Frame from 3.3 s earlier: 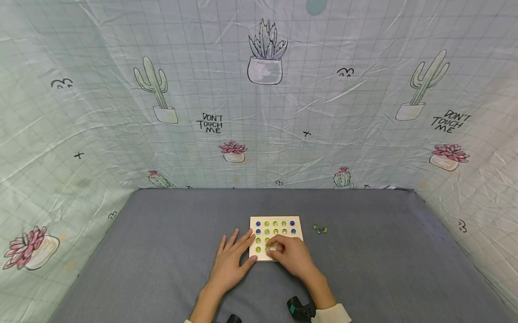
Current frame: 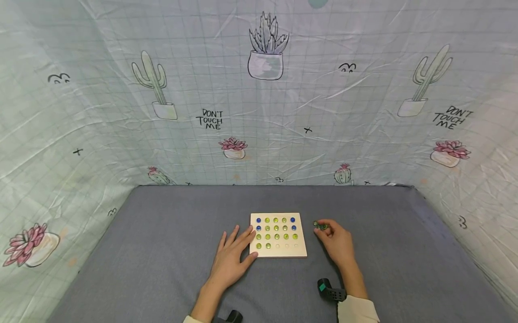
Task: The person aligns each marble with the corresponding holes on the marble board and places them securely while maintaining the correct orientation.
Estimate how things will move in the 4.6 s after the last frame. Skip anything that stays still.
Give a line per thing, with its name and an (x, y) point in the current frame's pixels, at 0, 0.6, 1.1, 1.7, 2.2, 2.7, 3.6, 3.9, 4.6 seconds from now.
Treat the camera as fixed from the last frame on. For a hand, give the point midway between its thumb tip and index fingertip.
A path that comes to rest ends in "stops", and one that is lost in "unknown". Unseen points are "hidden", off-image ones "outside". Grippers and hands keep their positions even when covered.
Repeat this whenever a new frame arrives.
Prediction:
green glass marble: (318, 228) (318, 228) (317, 229) (314, 229) (306, 231) (296, 233) (283, 239) (279, 242) (276, 245)
right hand: (315, 227) (315, 231) (315, 233) (312, 231) (304, 233) (295, 237) (281, 243) (277, 244) (271, 248)

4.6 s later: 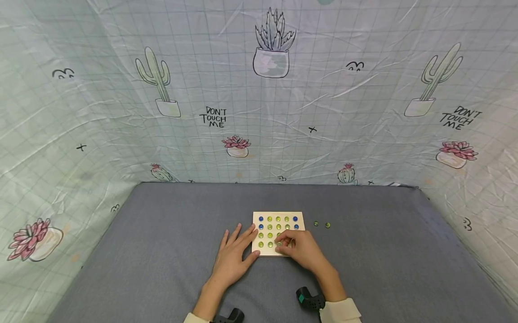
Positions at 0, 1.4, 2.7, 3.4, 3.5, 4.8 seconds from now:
right hand: (274, 247) (275, 247) (286, 236) (293, 233) (295, 233) (319, 227)

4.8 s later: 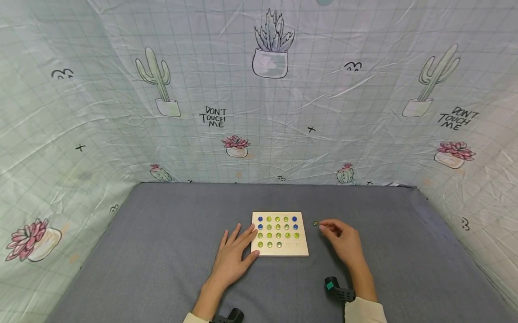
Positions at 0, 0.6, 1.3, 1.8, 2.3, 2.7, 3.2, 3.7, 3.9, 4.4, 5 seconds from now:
green glass marble: (327, 225) (327, 225) (326, 228) (325, 228) (324, 228) (317, 227) (307, 230) (298, 234) (295, 236) (289, 242) (289, 243)
right hand: (319, 226) (324, 225) (323, 229) (322, 229) (321, 229) (315, 229) (304, 232) (294, 237) (292, 239) (286, 244) (285, 245)

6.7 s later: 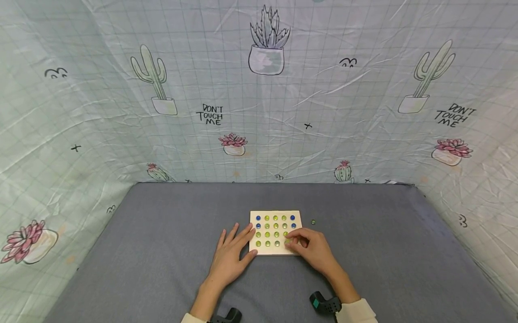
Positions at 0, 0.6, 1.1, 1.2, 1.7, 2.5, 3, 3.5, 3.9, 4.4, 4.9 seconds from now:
right hand: (285, 242) (298, 230) (311, 223) (312, 223) (311, 225) (311, 226) stops

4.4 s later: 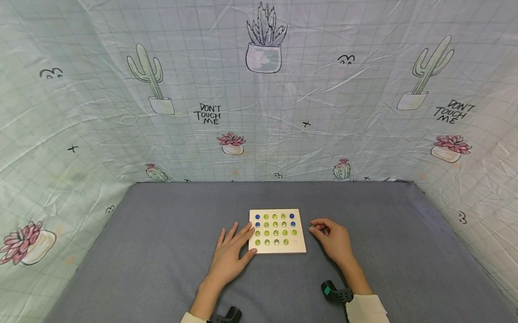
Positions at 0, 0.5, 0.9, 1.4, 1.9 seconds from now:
green glass marble: (312, 225) (310, 225) (303, 230) (298, 236) (297, 240)
right hand: (310, 227) (308, 227) (300, 233) (295, 240) (294, 242)

